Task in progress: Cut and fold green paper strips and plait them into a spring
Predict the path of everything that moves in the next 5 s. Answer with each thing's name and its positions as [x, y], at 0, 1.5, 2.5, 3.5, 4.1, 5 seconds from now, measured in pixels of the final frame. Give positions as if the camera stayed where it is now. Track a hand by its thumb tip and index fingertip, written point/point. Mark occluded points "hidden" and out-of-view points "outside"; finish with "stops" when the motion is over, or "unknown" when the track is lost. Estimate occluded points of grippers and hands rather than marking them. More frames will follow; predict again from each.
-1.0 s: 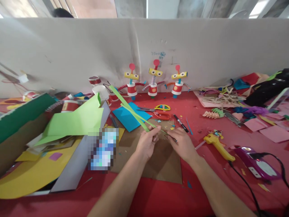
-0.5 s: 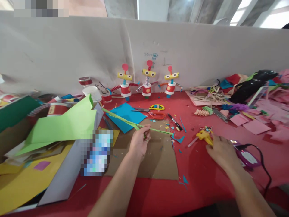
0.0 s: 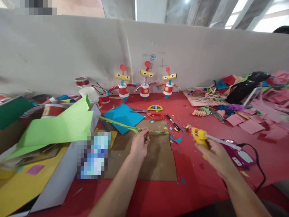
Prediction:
green paper strip: [119, 124] [124, 120] [125, 120] [129, 121] [127, 124] [127, 120]
green paper strip: [135, 128] [139, 129] [140, 130] [148, 129] [145, 131] [142, 129]
yellow hot glue gun: [200, 137] [178, 138] [180, 136] [203, 130] [191, 145] [179, 141]
left hand: [149, 130]/[148, 129] [151, 132]/[150, 131] [151, 133]/[150, 130] [153, 130]/[153, 127] [153, 131]/[152, 130] [154, 134]/[153, 132]
right hand: [197, 143]/[196, 139] [174, 141]/[174, 140] [176, 139]/[177, 139] [199, 133]/[202, 133] [189, 146]/[186, 154] [176, 145]/[176, 145]

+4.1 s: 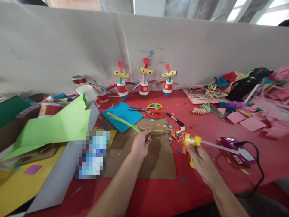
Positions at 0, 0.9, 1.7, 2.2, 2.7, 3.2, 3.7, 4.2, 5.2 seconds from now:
green paper strip: [125, 122] [126, 118] [125, 118] [129, 117] [121, 114] [122, 111] [107, 112] [140, 100] [125, 168]
green paper strip: [144, 129] [141, 128] [142, 128] [149, 125] [149, 129] [138, 126] [135, 121] [160, 115] [181, 107]
yellow hot glue gun: [191, 143] [179, 140] [188, 138] [197, 132] [202, 135] stops
left hand: [152, 130]/[151, 128] [153, 132]/[152, 130] [153, 131]/[151, 130] [153, 126]/[155, 125] [157, 127]/[156, 127] [156, 128]/[152, 134] [145, 122]/[139, 132] [165, 134]/[166, 132] [144, 133]/[150, 125]
right hand: [189, 144]/[186, 152] [175, 143]/[175, 144] [185, 140]/[185, 142] [189, 133]/[191, 124] [171, 129]/[171, 127] [172, 133]/[169, 130] [178, 129]/[175, 132] [166, 139]/[164, 140] [171, 130]/[168, 130]

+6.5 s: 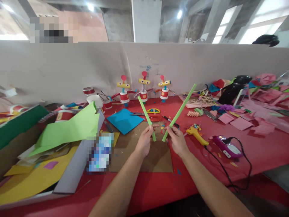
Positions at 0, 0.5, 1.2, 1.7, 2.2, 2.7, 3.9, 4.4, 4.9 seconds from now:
green paper strip: [147, 118] [138, 125] [132, 129] [133, 118] [137, 118] [132, 117] [130, 123] [136, 122] [136, 120]
green paper strip: [179, 112] [177, 112] [177, 114] [172, 117] [172, 115] [174, 116] [164, 126] stops
yellow hot glue gun: [196, 134] [196, 134] [196, 134] [196, 134] [196, 134] [196, 134] [191, 131] [200, 128] [168, 139]
left hand: [152, 126]/[157, 126] [156, 129]/[156, 131] [157, 132]/[155, 134] [156, 131]/[155, 134] [158, 132]/[157, 134] [157, 131]/[155, 133] [153, 132]/[154, 131] [150, 136]/[150, 136] [149, 137]/[150, 136]
right hand: [167, 128]/[164, 129] [162, 128]/[162, 126] [161, 131]/[163, 130] [159, 132]/[161, 131] [158, 135]/[160, 131] [161, 132]/[162, 131] [188, 135]/[188, 129] [197, 136]/[198, 133] [165, 144]/[168, 152]

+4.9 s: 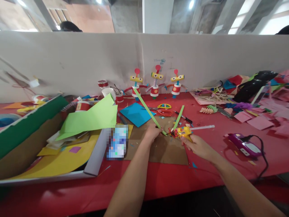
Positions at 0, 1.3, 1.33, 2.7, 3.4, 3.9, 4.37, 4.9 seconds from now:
green paper strip: [149, 113] [150, 112] [150, 112] [141, 112] [145, 113] [145, 113] [146, 114] [140, 116]
green paper strip: [178, 119] [178, 119] [178, 119] [172, 102] [179, 103] [179, 105] [180, 102] [172, 98]
yellow hot glue gun: [183, 133] [182, 133] [183, 133] [206, 128] stops
left hand: [163, 129]/[164, 129] [164, 130]/[164, 129] [164, 131]/[164, 129] [165, 119]/[163, 121] [169, 120]/[166, 122] [170, 120]/[167, 122] [172, 125]/[167, 122] [169, 122]/[166, 119]
right hand: [181, 137]/[183, 145] [180, 139]/[185, 145] [181, 139]/[185, 145] [176, 116]/[176, 118] [174, 118]/[175, 119] [174, 118]/[175, 119] [174, 118]/[175, 119] [170, 122]/[169, 123]

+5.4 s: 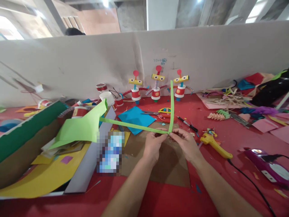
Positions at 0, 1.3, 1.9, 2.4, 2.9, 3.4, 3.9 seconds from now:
green paper strip: [134, 126] [134, 125] [131, 126] [229, 154] [226, 175] [225, 166] [205, 124]
green paper strip: [172, 107] [174, 107] [171, 109] [170, 110] [170, 105] [166, 100] [158, 110]
left hand: [169, 134]/[166, 131] [170, 134]/[167, 129] [168, 135]/[166, 131] [170, 134]/[168, 135] [170, 134]/[168, 137] [169, 133]/[166, 135] [169, 133]/[166, 134]

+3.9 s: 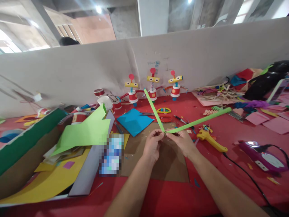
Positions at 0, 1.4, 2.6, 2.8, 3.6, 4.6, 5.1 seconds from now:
green paper strip: [199, 121] [174, 113] [168, 111] [167, 113] [156, 108] [152, 120] [149, 119]
green paper strip: [154, 111] [144, 126] [139, 130] [134, 134] [221, 139] [196, 110] [194, 107]
right hand: [166, 133]/[163, 131] [168, 131]/[166, 132] [168, 133]/[167, 133] [167, 133]/[167, 133] [166, 133]/[164, 130] [168, 131]/[168, 135] [168, 131]/[168, 135]

